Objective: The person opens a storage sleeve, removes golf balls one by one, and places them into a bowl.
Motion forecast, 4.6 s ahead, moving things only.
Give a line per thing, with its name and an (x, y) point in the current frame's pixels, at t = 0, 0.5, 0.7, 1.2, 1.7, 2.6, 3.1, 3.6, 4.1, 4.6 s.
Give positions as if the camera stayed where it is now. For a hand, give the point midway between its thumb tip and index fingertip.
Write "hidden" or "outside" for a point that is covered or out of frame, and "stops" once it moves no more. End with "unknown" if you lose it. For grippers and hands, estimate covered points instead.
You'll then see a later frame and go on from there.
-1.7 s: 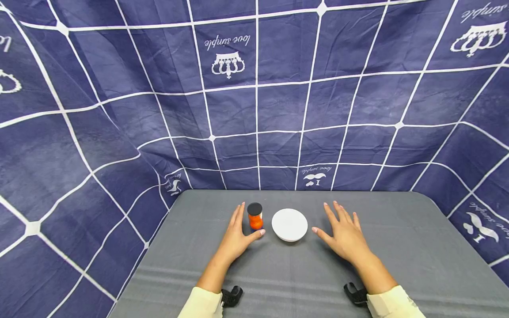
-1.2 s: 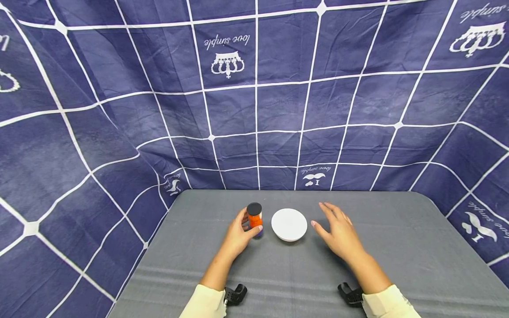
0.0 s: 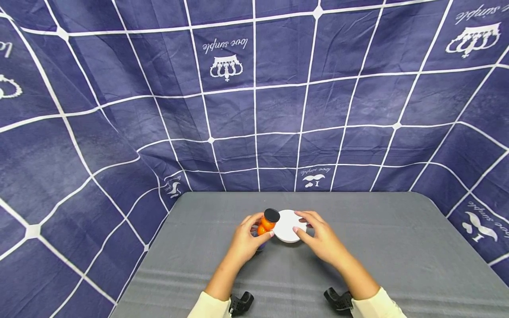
clear plastic storage sleeve: (266, 227) (270, 228) (272, 232) (273, 235) (272, 238) (272, 237) (273, 239) (273, 239) (273, 237) (269, 231)
black sleeve cap: (271, 216) (280, 220) (283, 224) (286, 231) (286, 234) (286, 233) (287, 233) (287, 233) (288, 230) (295, 223)
orange golf ball: (268, 223) (275, 226) (277, 229) (278, 234) (279, 237) (277, 237) (279, 238) (279, 237) (278, 235) (274, 226)
orange golf ball: (262, 231) (266, 233) (268, 235) (268, 238) (268, 241) (266, 239) (268, 241) (268, 241) (269, 240) (266, 233)
left hand: (268, 226) (274, 231) (276, 233) (278, 240) (277, 242) (277, 242) (278, 243) (278, 242) (278, 240) (274, 232)
right hand: (292, 224) (284, 224) (282, 225) (281, 234) (280, 237) (280, 238) (282, 238) (282, 237) (283, 233) (291, 226)

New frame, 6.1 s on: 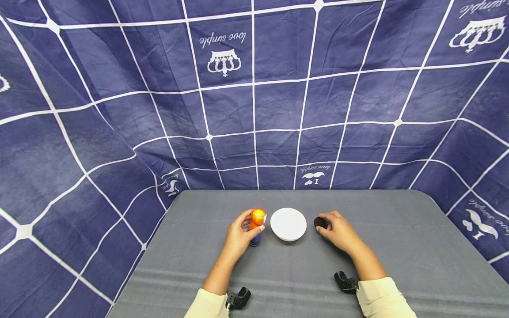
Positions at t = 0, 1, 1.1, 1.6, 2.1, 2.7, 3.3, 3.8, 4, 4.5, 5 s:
clear plastic storage sleeve: (257, 227) (257, 227) (257, 226) (257, 227) (258, 227) (255, 221) (263, 224) (269, 227) stops
orange golf ball: (258, 216) (259, 217) (259, 217) (260, 217) (259, 217) (261, 214) (271, 218) (279, 222) (280, 224) stops
orange golf ball: (256, 226) (256, 227) (256, 226) (257, 227) (257, 227) (253, 223) (261, 225) (267, 227) stops
blue golf ball: (255, 239) (256, 239) (256, 239) (256, 240) (255, 241) (246, 228) hidden hidden hidden hidden hidden
left hand: (256, 222) (257, 222) (257, 223) (258, 226) (258, 225) (258, 222) (266, 224) (272, 228) stops
right hand: (318, 225) (317, 231) (317, 231) (318, 221) (320, 215) (311, 214) (299, 220) (293, 225) (293, 226) (288, 230) (287, 230)

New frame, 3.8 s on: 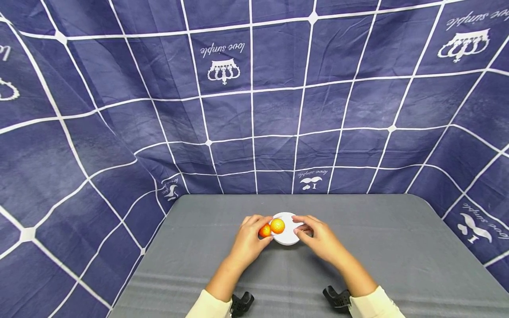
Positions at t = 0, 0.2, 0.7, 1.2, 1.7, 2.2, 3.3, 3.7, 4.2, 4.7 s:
orange golf ball: (277, 225) (278, 227) (280, 229) (278, 230) (278, 230) (280, 231) (287, 228) (288, 227) (289, 221) (288, 219)

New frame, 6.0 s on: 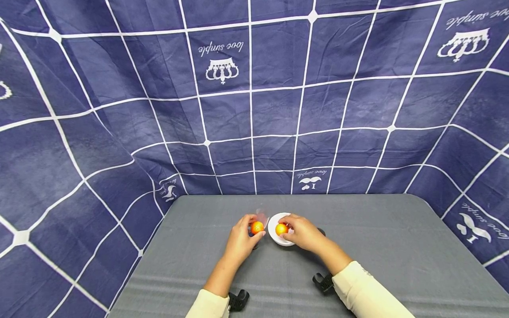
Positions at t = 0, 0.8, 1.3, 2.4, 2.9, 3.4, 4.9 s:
orange golf ball: (257, 228) (258, 229) (258, 228) (258, 228) (259, 227) (259, 224) (283, 229)
blue golf ball: hidden hidden hidden (251, 233) hidden hidden (270, 227)
right hand: (278, 233) (278, 236) (277, 233) (286, 221) (286, 223) (284, 228) (282, 233)

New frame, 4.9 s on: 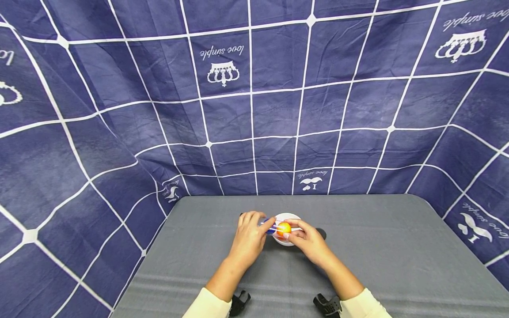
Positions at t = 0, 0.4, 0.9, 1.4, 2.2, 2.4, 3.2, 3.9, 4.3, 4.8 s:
blue golf ball: (270, 227) (271, 229) (270, 228) (265, 230) (257, 233) stops

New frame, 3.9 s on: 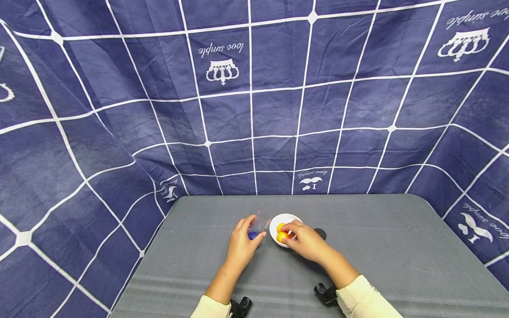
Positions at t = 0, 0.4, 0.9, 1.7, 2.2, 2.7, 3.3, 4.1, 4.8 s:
blue golf ball: (253, 235) (253, 236) (253, 236) (253, 234) (255, 232) hidden hidden (270, 226) (285, 230)
left hand: (258, 228) (258, 229) (259, 229) (260, 228) (264, 224) (265, 226) (267, 228) stops
right hand: (280, 239) (282, 239) (282, 240) (284, 233) (287, 227) (286, 225) (283, 229) (283, 232) (283, 233)

